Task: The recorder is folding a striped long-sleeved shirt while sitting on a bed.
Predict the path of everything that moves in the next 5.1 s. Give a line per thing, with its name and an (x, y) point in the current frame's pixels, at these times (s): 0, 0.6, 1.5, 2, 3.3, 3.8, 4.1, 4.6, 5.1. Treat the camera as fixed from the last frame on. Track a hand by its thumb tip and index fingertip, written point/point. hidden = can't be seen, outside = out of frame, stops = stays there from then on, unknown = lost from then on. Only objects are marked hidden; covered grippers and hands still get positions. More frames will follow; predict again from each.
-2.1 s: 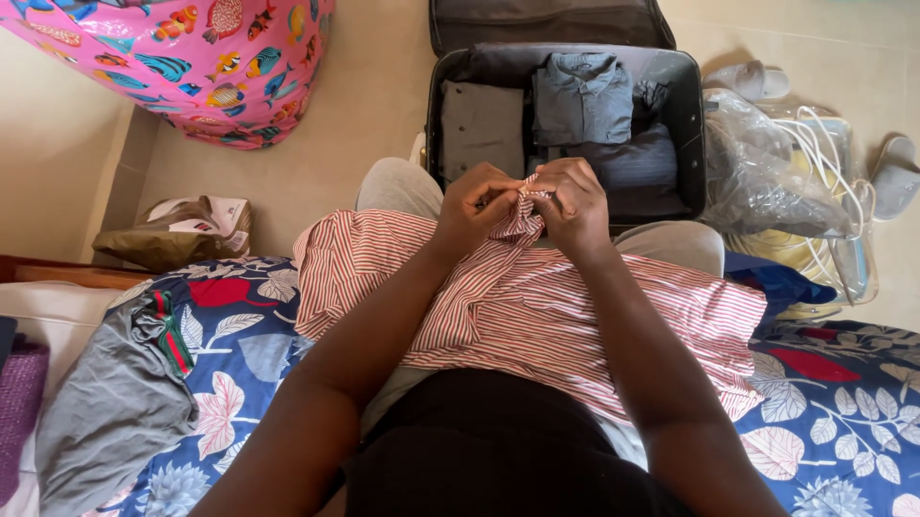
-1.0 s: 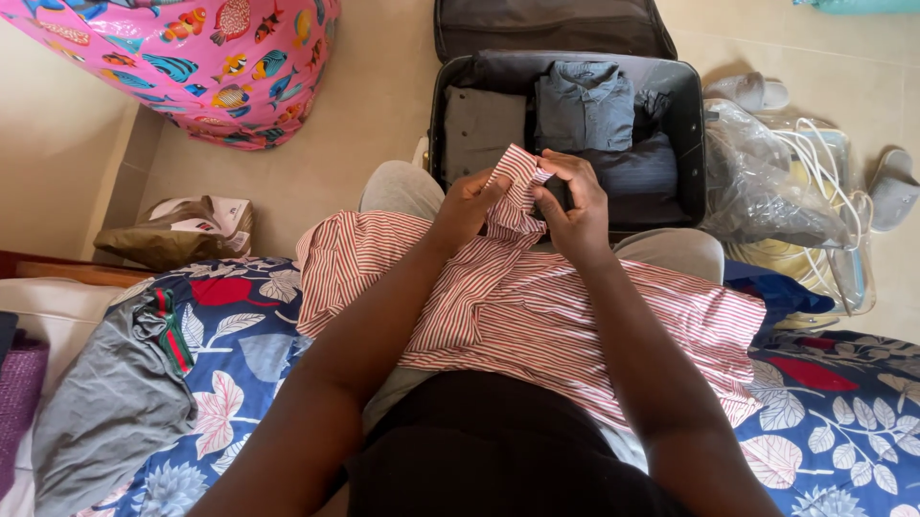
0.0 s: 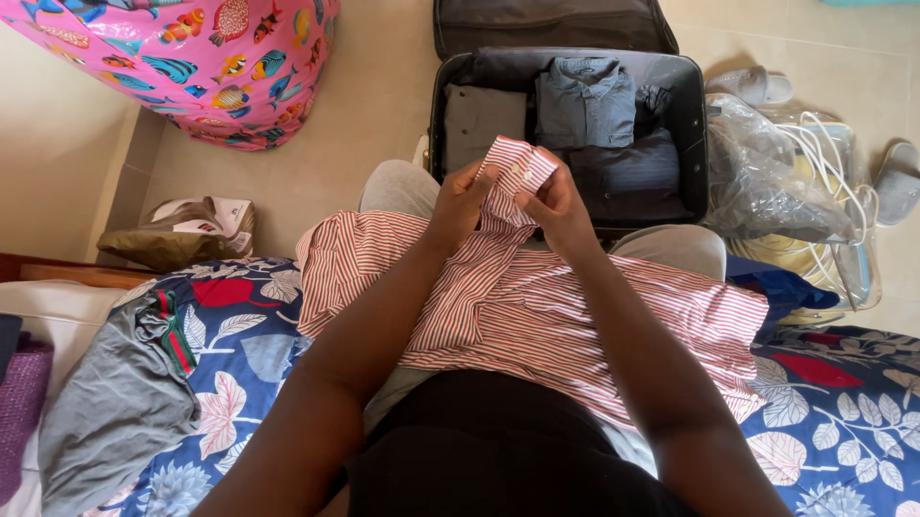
red and white striped shirt: (522, 302) (521, 303) (518, 296) (524, 295) (559, 300) (562, 291) (562, 295) (550, 314) (552, 312)
left hand: (491, 170)/(511, 169) (505, 184)/(510, 160) (524, 224)/(531, 203) (525, 227)/(527, 211) (392, 278)/(385, 265) (404, 220)/(385, 220) (399, 208)/(384, 203) (354, 219)/(351, 200) (346, 217)/(359, 193)
right hand: (521, 194)/(538, 151) (523, 192)/(532, 185) (596, 157)/(606, 134) (632, 148)/(626, 130) unknown

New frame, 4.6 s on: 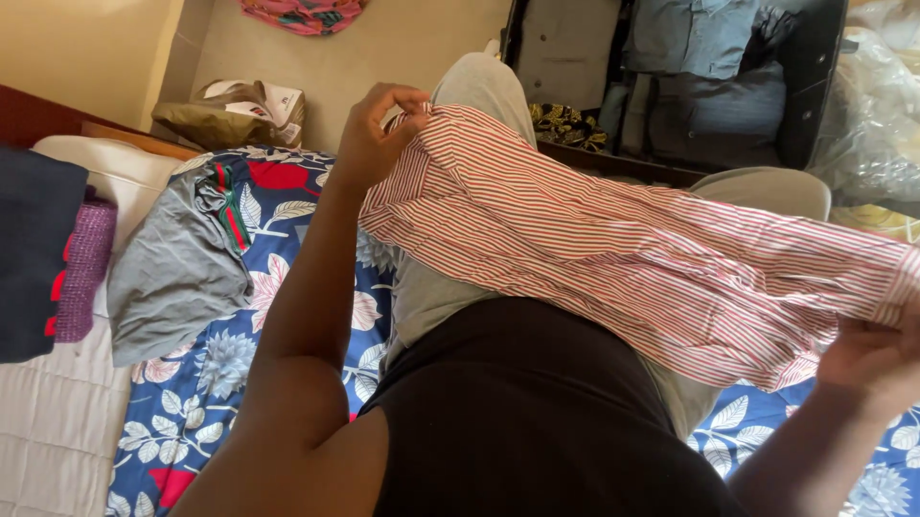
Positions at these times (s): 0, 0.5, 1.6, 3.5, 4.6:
red and white striped shirt: (618, 247) (615, 249) (596, 236) (578, 218) (542, 213)
left hand: (424, 120)/(422, 99) (411, 122)/(427, 97) (423, 90)/(413, 69) (414, 93)/(415, 59) (442, 122)/(410, 99)
right hand: outside/(908, 264) (868, 321)/(873, 304) (839, 326)/(853, 304) (877, 273)/(890, 281) (478, 51)/(497, 43)

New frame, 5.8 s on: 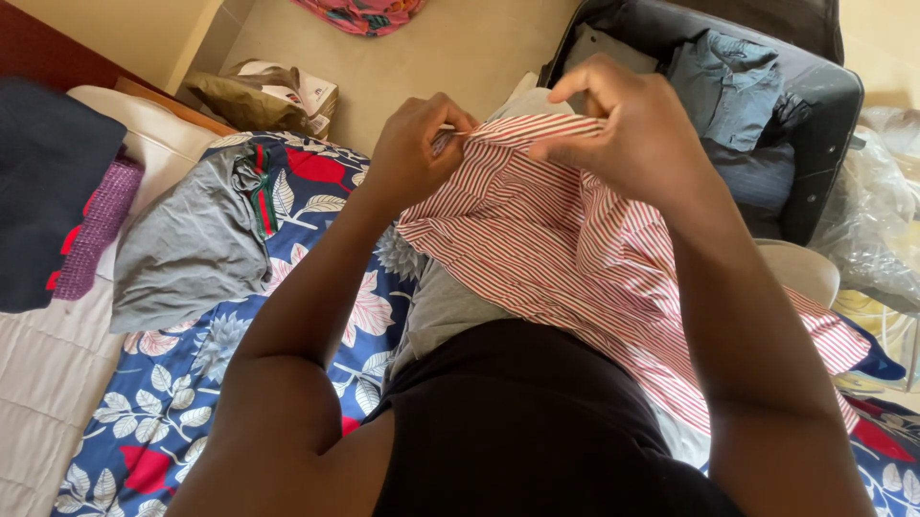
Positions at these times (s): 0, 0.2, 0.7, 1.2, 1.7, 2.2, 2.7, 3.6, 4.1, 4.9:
red and white striped shirt: (582, 258) (582, 259) (582, 257) (578, 258) (582, 257) (582, 257) (580, 254) (585, 260) (586, 263) (601, 249)
left hand: (467, 136)/(462, 129) (481, 127)/(481, 118) (468, 112)/(466, 107) (490, 124)/(482, 114) (496, 111)/(483, 100) (506, 100)/(502, 93) (514, 87)/(514, 79) (525, 81)/(517, 72) (536, 108)/(508, 94) (504, 98)/(497, 89)
right hand: (538, 132)/(570, 105) (531, 171)/(530, 116) (536, 137)/(534, 115) (531, 90)/(563, 100) (521, 108)/(550, 95) (544, 122)/(547, 101) (534, 133)/(565, 90) (570, 123)/(605, 77) (569, 146)/(575, 125) (706, 207)/(707, 205)

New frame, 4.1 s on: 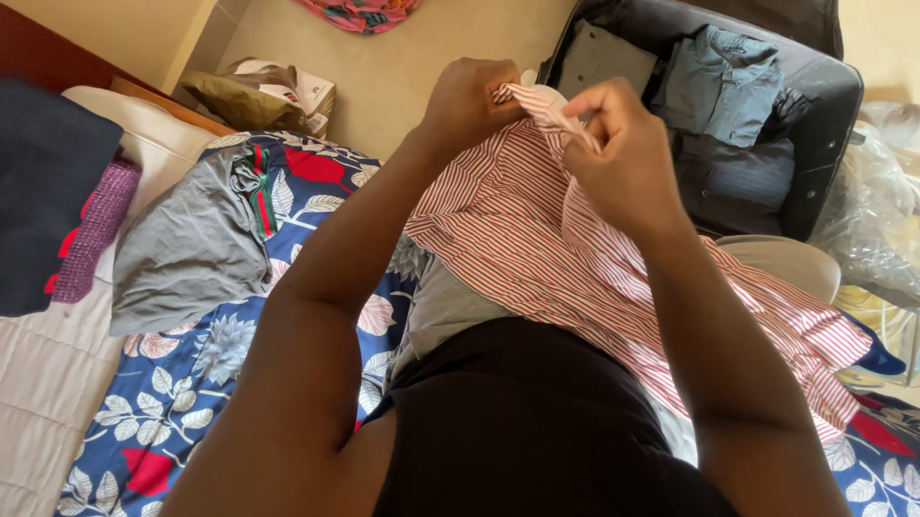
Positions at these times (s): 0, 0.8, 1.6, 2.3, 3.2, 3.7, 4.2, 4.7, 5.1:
red and white striped shirt: (586, 258) (601, 244) (590, 256) (603, 266) (614, 262) (625, 267) (629, 278) (642, 289) (669, 281)
left hand: (535, 103)/(506, 90) (503, 94)/(495, 85) (466, 90)/(472, 84) (483, 111)/(493, 96) (497, 98)/(507, 88) (493, 100)/(507, 92) (471, 116)/(491, 107) (495, 137)/(499, 131) (472, 88)/(465, 82)
right hand: (568, 141)/(574, 120) (706, 200)/(707, 198) (653, 257)/(661, 215) (712, 299)/(742, 268) (750, 299)/(756, 302) (774, 318)/(816, 317) (889, 410)/(888, 389) (863, 390)/(850, 383) outside

